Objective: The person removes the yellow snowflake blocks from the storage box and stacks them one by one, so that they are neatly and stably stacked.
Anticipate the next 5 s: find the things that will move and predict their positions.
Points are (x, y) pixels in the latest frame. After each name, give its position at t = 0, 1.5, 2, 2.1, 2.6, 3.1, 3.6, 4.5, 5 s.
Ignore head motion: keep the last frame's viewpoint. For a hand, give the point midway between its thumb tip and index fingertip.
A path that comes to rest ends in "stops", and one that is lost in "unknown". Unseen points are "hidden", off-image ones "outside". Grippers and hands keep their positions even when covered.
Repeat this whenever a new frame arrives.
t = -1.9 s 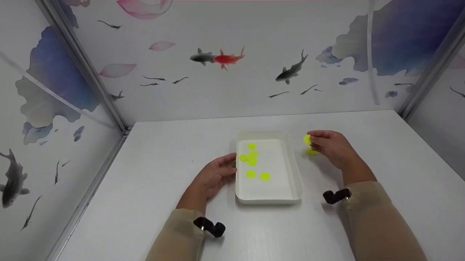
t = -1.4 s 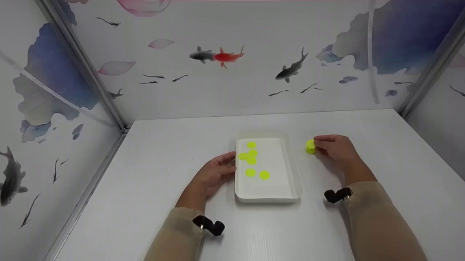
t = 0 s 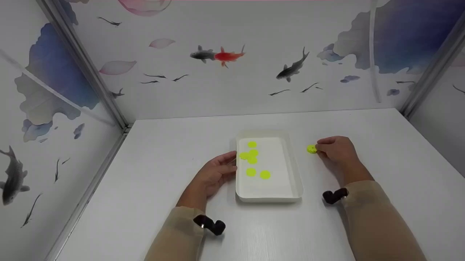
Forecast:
yellow snowflake block: (266, 175) (266, 175) (266, 175) (266, 175) (266, 175) (266, 175) (266, 175) (262, 168) (262, 152)
right hand: (319, 146) (297, 135) (270, 142) (266, 144) (263, 163) (268, 171) (270, 172) (265, 167) (264, 149)

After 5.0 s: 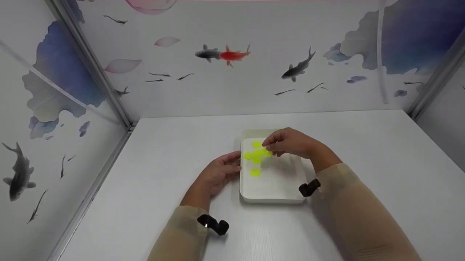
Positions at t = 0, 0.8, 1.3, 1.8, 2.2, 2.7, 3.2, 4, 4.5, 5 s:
yellow snowflake block: (267, 152) (302, 134) (315, 139) (320, 144) (317, 147) stops
right hand: (269, 149) (306, 132) (319, 136) (325, 142) (324, 146) (324, 147) (324, 148) (314, 138) (293, 137) (273, 129)

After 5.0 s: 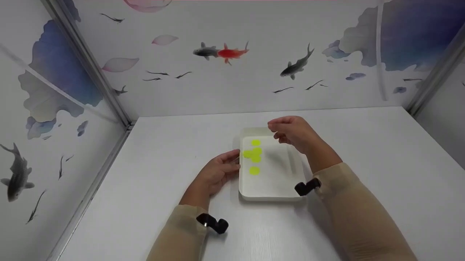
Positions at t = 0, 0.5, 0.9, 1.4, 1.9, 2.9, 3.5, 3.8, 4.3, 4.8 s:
right hand: (271, 127) (261, 129) (260, 136) (261, 140) stops

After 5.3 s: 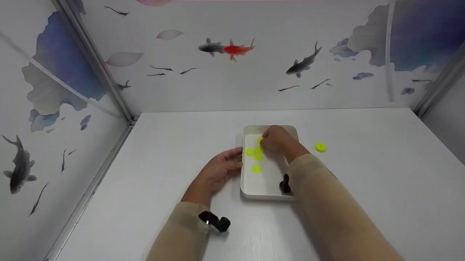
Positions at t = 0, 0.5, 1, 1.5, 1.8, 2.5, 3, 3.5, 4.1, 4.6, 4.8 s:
yellow snowflake block: (260, 141) (260, 141) (260, 139) (260, 131) (270, 123) (310, 128) (322, 140) (322, 144) stops
right hand: (266, 142) (265, 143) (265, 139) (266, 130) (276, 122) (316, 126) (328, 138) (328, 142) (329, 143) (324, 136) (315, 133)

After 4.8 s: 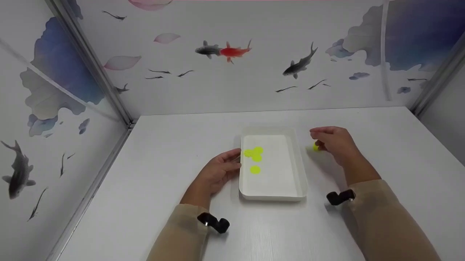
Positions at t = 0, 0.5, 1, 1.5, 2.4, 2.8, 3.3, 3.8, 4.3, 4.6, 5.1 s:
yellow snowflake block: (259, 150) (259, 150) (259, 150) (259, 150) (259, 150) (258, 150) (259, 149) (259, 146) (261, 137) (270, 131) (300, 131)
right hand: (312, 133) (279, 133) (264, 130) (261, 135) (262, 150) (262, 151) (264, 151) (264, 144) (265, 133) (275, 128) (305, 126)

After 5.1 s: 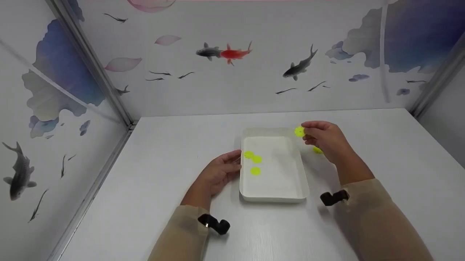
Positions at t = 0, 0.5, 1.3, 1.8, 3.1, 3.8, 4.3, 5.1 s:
yellow snowflake block: (300, 132) (317, 137) (320, 145) (319, 146) hidden (321, 146) stops
right hand: (305, 127) (321, 135) (325, 142) (325, 144) (301, 134) (265, 138) (260, 140) (261, 156)

